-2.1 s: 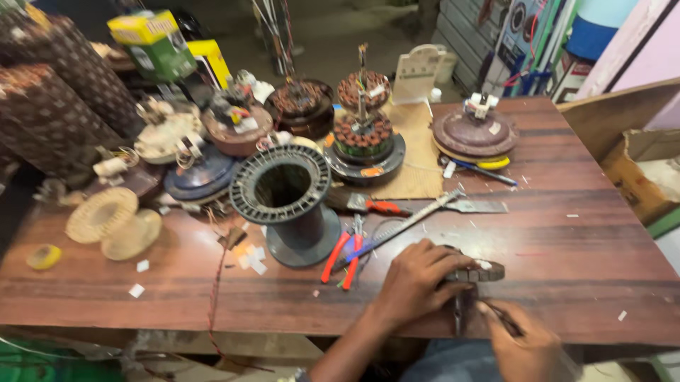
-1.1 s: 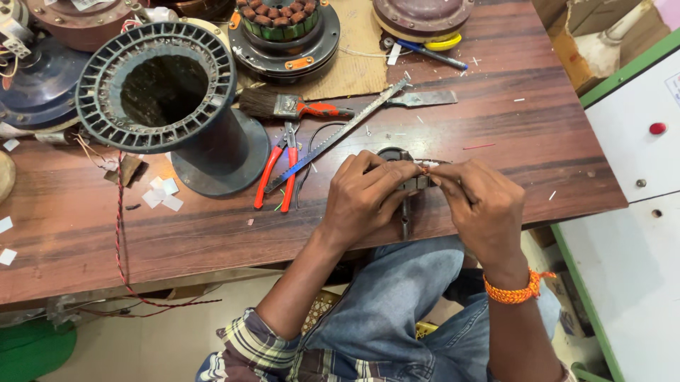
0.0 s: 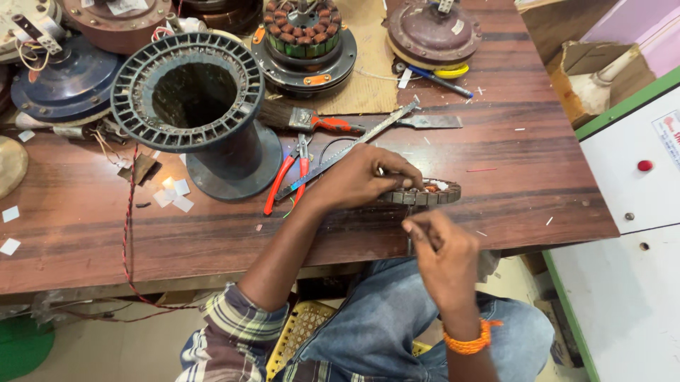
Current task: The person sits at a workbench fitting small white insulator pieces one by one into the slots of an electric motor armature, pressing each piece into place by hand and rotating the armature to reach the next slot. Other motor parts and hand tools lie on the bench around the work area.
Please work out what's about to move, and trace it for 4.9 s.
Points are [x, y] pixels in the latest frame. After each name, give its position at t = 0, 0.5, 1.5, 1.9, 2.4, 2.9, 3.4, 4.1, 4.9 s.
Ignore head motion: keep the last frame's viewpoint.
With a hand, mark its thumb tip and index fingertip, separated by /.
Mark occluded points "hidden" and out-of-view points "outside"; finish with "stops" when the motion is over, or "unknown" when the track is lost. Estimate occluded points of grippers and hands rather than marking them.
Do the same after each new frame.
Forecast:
left hand: [409, 188]/[423, 178] [423, 211]/[429, 182] [429, 178]/[437, 171] [411, 186]/[425, 178] [411, 186]/[427, 177] [418, 197]/[426, 171] [424, 208]/[430, 181] [429, 207]/[431, 177] [411, 184]/[426, 176]
right hand: [409, 222]/[416, 220] [468, 224]/[470, 215] [431, 166]/[442, 163] [420, 214]/[428, 209] [422, 221]/[424, 213] [437, 232]/[439, 223] [469, 212]/[470, 203] [459, 170]/[461, 165] [424, 205]/[435, 198]

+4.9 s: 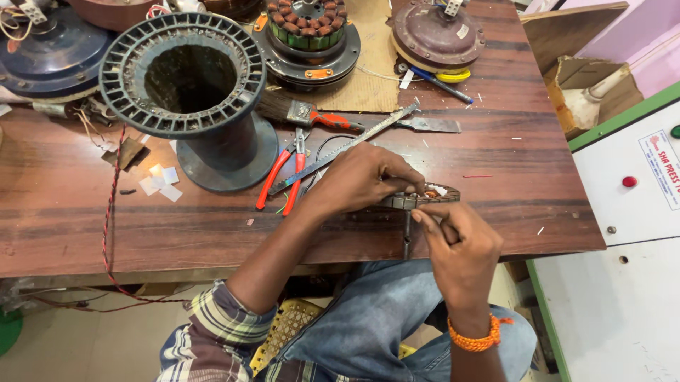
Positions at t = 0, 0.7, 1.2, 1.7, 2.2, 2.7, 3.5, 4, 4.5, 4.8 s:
left hand: [406, 192]/[421, 185] [422, 217]/[431, 189] [426, 222]/[430, 189] [422, 190]/[432, 183] [413, 193]/[423, 181] [425, 216]/[436, 190] [422, 217]/[426, 188] [429, 185]/[431, 174] [409, 190]/[424, 184] [404, 189]/[419, 182]
right hand: [418, 213]/[430, 208] [464, 228]/[473, 225] [447, 170]/[456, 170] [434, 189]/[448, 186] [417, 229]/[423, 228] [473, 226]/[479, 222] [461, 197]/[472, 196] [433, 171]/[443, 168] [456, 222]/[461, 215] [417, 237]/[417, 230]

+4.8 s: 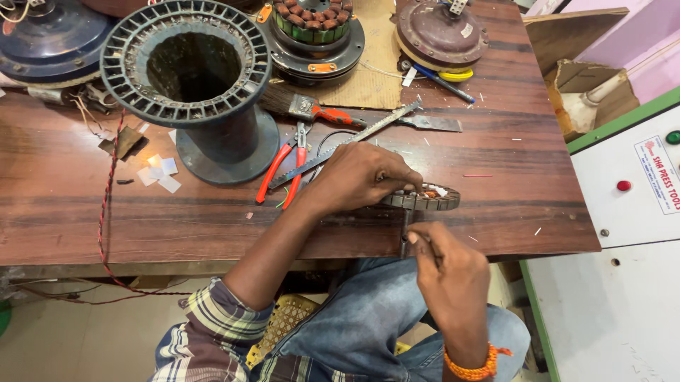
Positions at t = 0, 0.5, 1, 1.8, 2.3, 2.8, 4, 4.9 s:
left hand: [404, 187]/[419, 181] [418, 218]/[430, 187] [419, 216]/[425, 191] [411, 190]/[423, 180] [411, 189]/[427, 181] [413, 190]/[429, 182] [419, 214]/[425, 190] [414, 190]/[427, 182]
right hand: [416, 236]/[415, 229] [444, 250]/[444, 242] [463, 190]/[465, 186] [422, 194]/[432, 186] [441, 220]/[449, 214] [451, 214]/[454, 205] [451, 200]/[453, 194] [424, 204]/[437, 197]

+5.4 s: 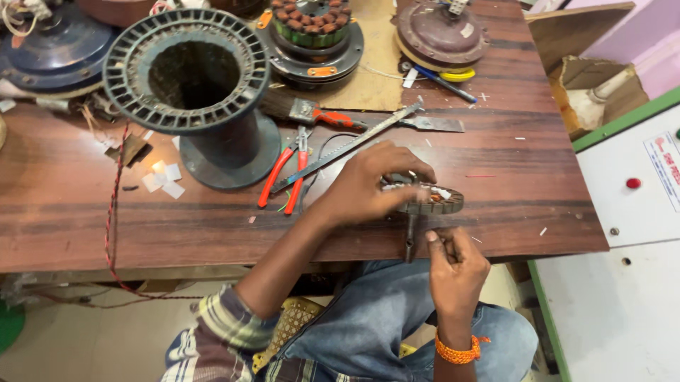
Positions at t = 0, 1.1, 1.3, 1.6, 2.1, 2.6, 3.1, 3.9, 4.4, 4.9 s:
slotted motor armature with shaft: [422, 198] [424, 205] [417, 205] [422, 205] [430, 209] [425, 193] [421, 195] [422, 193] [426, 194] [419, 192]
left hand: [421, 206]/[432, 176] [436, 193]/[438, 178] [421, 198]/[433, 185] [411, 200]/[424, 190] [425, 227]/[439, 196] [419, 208]/[424, 181] [433, 181]/[430, 155] [417, 204]/[426, 176] [419, 211]/[425, 182] [430, 207]/[420, 174]
right hand: [430, 232]/[436, 237] [434, 166]/[445, 165] [439, 192]/[452, 188] [420, 233]/[426, 232] [442, 233]/[443, 232] [453, 197]/[457, 191] [429, 164]/[448, 159] [420, 227]/[424, 227] [458, 218]/[461, 212] [438, 162]/[446, 156]

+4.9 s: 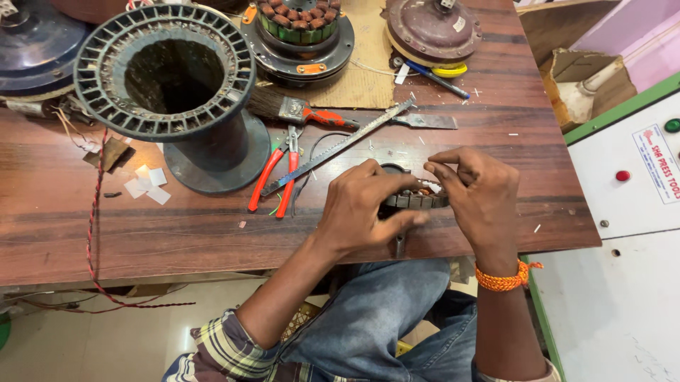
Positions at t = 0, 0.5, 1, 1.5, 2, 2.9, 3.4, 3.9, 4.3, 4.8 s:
left hand: [423, 211]/[412, 176] [403, 190]/[417, 179] [411, 203]/[418, 174] [413, 219]/[422, 187] [415, 214]/[421, 185] [406, 190]/[421, 181] [419, 217]/[425, 185] [416, 217]/[426, 188] [417, 192]/[413, 163] [404, 195]/[417, 186]
right hand: [431, 164]/[438, 158] [415, 206]/[427, 199] [420, 227]/[422, 228] [472, 217]/[478, 214] [460, 202]/[469, 203] [417, 205]/[426, 202] [429, 224]/[431, 226] [451, 203]/[458, 201] [425, 166]/[433, 162] [411, 221]/[419, 218]

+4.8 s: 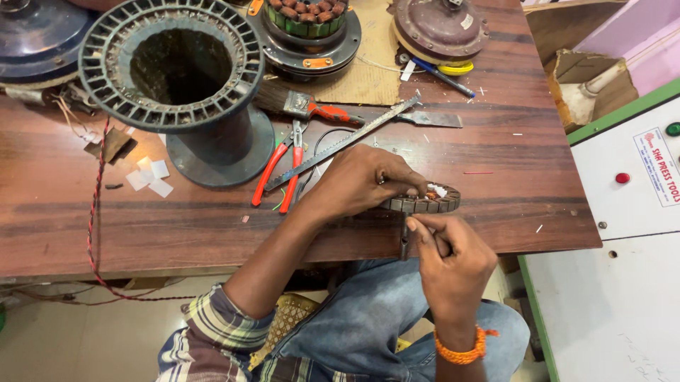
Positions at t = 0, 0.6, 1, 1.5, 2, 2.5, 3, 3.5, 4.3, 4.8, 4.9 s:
left hand: [408, 194]/[422, 185] [424, 221]/[430, 190] [421, 215]/[424, 188] [420, 218]/[428, 184] [423, 190]/[436, 183] [410, 192]/[419, 178] [412, 191]/[420, 177] [408, 192]/[417, 177] [418, 217]/[426, 191] stops
right hand: [415, 221]/[424, 217] [455, 233]/[462, 227] [447, 200]/[452, 191] [447, 186]/[451, 179] [428, 170]/[439, 166] [445, 195]/[453, 191] [459, 216]/[466, 208] [416, 236]/[416, 232] [447, 199]/[453, 197] [454, 176]/[460, 173] [448, 162]/[454, 159]

